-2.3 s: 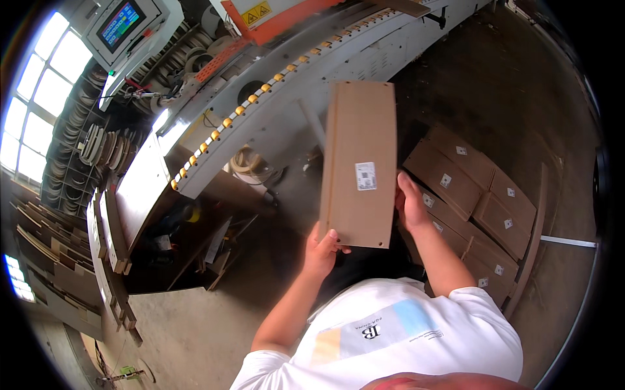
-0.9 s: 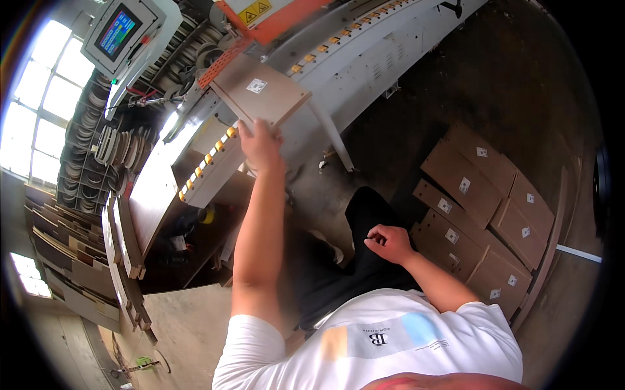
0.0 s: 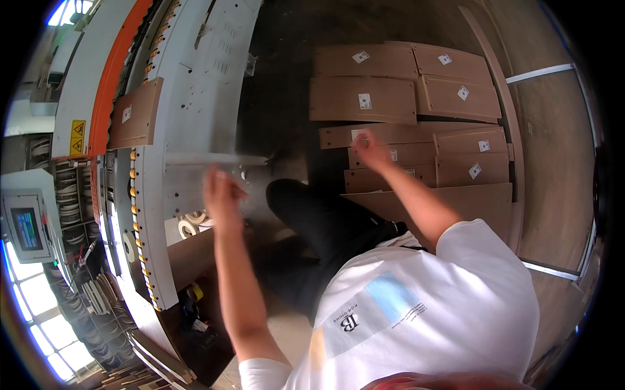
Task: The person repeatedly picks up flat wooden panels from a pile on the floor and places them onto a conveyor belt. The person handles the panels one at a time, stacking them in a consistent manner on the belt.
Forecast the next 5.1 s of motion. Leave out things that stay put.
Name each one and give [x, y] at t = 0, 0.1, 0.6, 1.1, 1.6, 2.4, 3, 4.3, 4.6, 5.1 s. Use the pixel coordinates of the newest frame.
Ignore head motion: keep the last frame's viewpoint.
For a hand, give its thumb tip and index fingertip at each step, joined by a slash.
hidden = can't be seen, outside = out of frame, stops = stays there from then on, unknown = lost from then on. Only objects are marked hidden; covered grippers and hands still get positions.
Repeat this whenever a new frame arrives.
wide brown labeled wooden panel: [363, 99] [363, 99] [363, 100] [325, 135] [239, 208] [137, 236] [122, 224] [178, 6] stops
left hand: [220, 171]/[221, 164] [278, 192]/[278, 186] [313, 211]/[309, 205] [316, 208]/[312, 202] [310, 243]/[304, 226] [165, 249]/[160, 239] [152, 232]/[145, 234] [319, 204]/[316, 197] [319, 199]/[317, 194] [319, 197]/[318, 192]
right hand: [354, 143]/[358, 137] [385, 123]/[395, 117] [408, 109]/[413, 114] [364, 150]/[369, 155] [326, 240]/[310, 224] [318, 253]/[318, 248] [317, 253]/[316, 247] [336, 160]/[339, 157] [392, 106]/[401, 87] [407, 100]/[413, 77]

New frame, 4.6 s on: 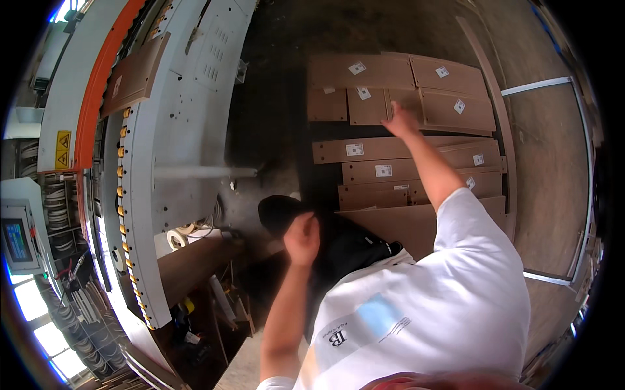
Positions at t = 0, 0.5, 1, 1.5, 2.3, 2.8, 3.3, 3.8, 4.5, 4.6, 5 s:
brown labeled wooden panel: [360, 71] [360, 74] [354, 91] [349, 90] [235, 197] [140, 252] [117, 237] [111, 221] [122, 135] stops
left hand: [313, 218]/[311, 214] [313, 216]/[311, 212] [313, 217]/[311, 212] [313, 215]/[311, 211] [295, 259]/[289, 241] [183, 273]/[185, 265] [142, 258]/[138, 252] [132, 234]/[128, 230] [157, 179]/[154, 169] [210, 192]/[209, 179] [297, 229]/[296, 222]
right hand: [386, 120]/[396, 100] [401, 113]/[408, 89] [391, 129]/[395, 128] [375, 114]/[379, 120] [322, 253]/[313, 236] [312, 275]/[315, 264] [311, 271]/[314, 262] [309, 270]/[312, 262] [312, 247]/[316, 238] [335, 214]/[338, 205] [435, 180]/[453, 159]

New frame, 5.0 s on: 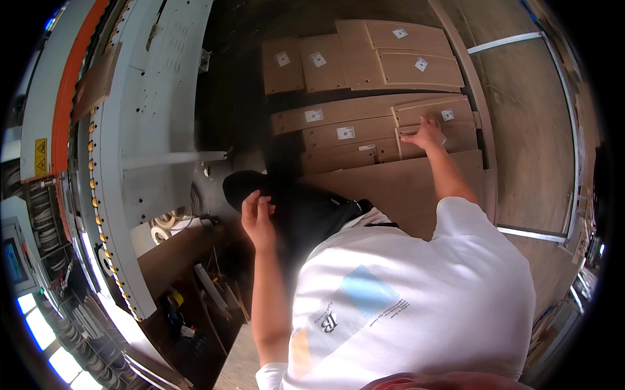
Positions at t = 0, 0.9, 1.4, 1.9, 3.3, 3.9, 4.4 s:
grooved brown labeled wooden panel: [434, 110] [434, 110] [438, 103] [405, 101] [124, 313] [80, 332] [57, 308]
grooved brown labeled wooden panel: [436, 138] [424, 121] [425, 125] [409, 116] [286, 134] [289, 155] [291, 154]
left hand: [261, 198]/[259, 191] [254, 197]/[254, 191] [256, 193]/[255, 188] [264, 192]/[261, 185] [199, 280]/[194, 269] [122, 254]/[114, 254] [111, 216]/[104, 223]
right hand: [404, 138]/[422, 117] [404, 125]/[405, 95] [412, 129]/[414, 105] [408, 110]/[416, 94] [328, 62]/[311, 70] [330, 87]/[317, 94] [333, 88]/[319, 96]

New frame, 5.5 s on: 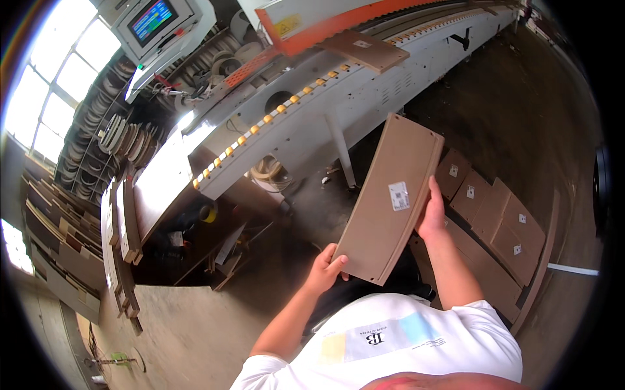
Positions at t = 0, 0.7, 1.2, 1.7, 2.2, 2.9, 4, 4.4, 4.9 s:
grooved brown labeled wooden panel: [393, 199] [275, 129] [270, 106] [288, 94] [324, 72] [376, 50] stops
grooved brown labeled wooden panel: [515, 251] [515, 251] [515, 251] [515, 251] [515, 251] [516, 250] [458, 212] [455, 212] [426, 193]
left hand: [346, 255]/[349, 250] [276, 171]/[268, 162] [276, 134]/[267, 129] [296, 116]/[275, 114] [325, 88]/[305, 85] [379, 241]/[381, 235] [387, 235]/[389, 232] [386, 236]/[388, 232] [403, 247]/[399, 235]
right hand: [434, 178]/[414, 177] [362, 244]/[365, 237] [361, 244]/[364, 239] [359, 245]/[363, 241] [358, 242]/[361, 240] [480, 244]/[491, 242] [484, 243]/[491, 248] [479, 241]/[477, 245] [439, 242]/[439, 235]

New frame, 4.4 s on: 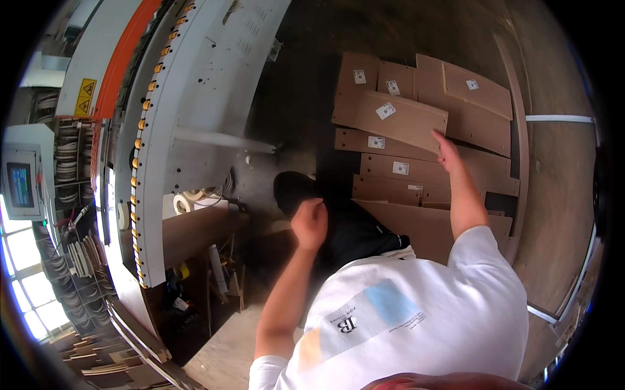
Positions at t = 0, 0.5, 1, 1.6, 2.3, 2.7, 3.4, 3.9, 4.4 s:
grooved brown labeled wooden panel: [391, 117] [333, 140] [186, 217] [105, 238] [117, 160] outside stops
grooved brown labeled wooden panel: [477, 90] [477, 90] [477, 90] [477, 90] [477, 90] [477, 90] [477, 89] [462, 102] [461, 106]
left hand: [320, 205]/[319, 201] [341, 214]/[331, 200] [282, 242]/[273, 225] [149, 210]/[140, 203] [149, 155]/[141, 158] [184, 133]/[174, 129] [327, 202]/[331, 198] stops
right hand: [435, 133]/[435, 137] [383, 179]/[380, 167] [313, 236]/[312, 231] [314, 252]/[319, 244] [311, 252]/[317, 245] [330, 193]/[333, 189] [433, 105]/[446, 91] [427, 136]/[435, 128] [436, 123]/[436, 128]

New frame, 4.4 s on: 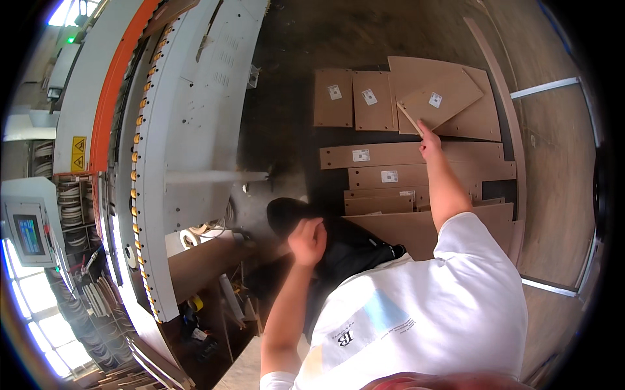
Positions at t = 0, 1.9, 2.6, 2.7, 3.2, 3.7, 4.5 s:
grooved brown labeled wooden panel: [440, 100] [253, 272] [134, 258] [130, 251] [126, 218] [133, 163] [142, 91]
left hand: [319, 225]/[321, 220] [268, 306]/[271, 302] [157, 263]/[151, 259] [151, 259]/[144, 257] [141, 230]/[135, 229] [138, 187]/[131, 186] [315, 238]/[310, 228]
right hand: [419, 122]/[421, 128] [334, 151]/[333, 139] [317, 276]/[319, 270] [315, 272]/[318, 268] [311, 270]/[316, 266] [312, 249]/[312, 246] [407, 158]/[408, 141]

